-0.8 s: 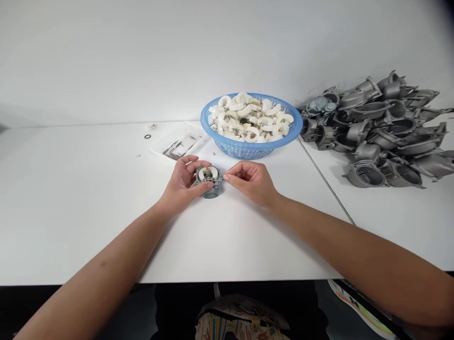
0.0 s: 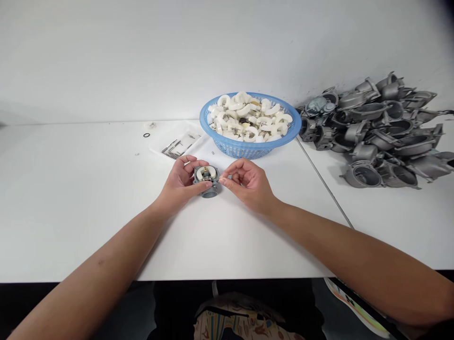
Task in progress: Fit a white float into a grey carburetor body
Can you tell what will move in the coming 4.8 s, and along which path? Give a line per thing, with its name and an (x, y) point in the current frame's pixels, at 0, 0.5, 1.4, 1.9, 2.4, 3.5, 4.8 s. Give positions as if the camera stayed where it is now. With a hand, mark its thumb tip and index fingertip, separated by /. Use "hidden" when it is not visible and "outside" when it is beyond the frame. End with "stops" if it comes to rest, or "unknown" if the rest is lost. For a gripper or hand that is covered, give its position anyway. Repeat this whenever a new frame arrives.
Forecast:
left hand: (212, 183)/(196, 162) (212, 183)/(197, 160) (211, 184)/(198, 159) (212, 185)/(197, 159) (212, 184)/(199, 162) (212, 189)/(204, 164) (213, 189)/(212, 170)
right hand: (221, 180)/(227, 176) (219, 178)/(229, 170) (217, 180)/(226, 179) (218, 181)/(227, 178) (222, 182)/(222, 182) (223, 184)/(224, 193) (217, 181)/(217, 182)

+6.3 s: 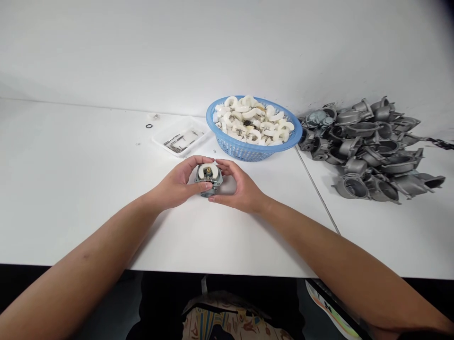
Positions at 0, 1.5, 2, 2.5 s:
grey carburetor body with white float: (209, 178) (219, 185) stops
right hand: (210, 201)/(215, 161) (217, 211)/(226, 171) unknown

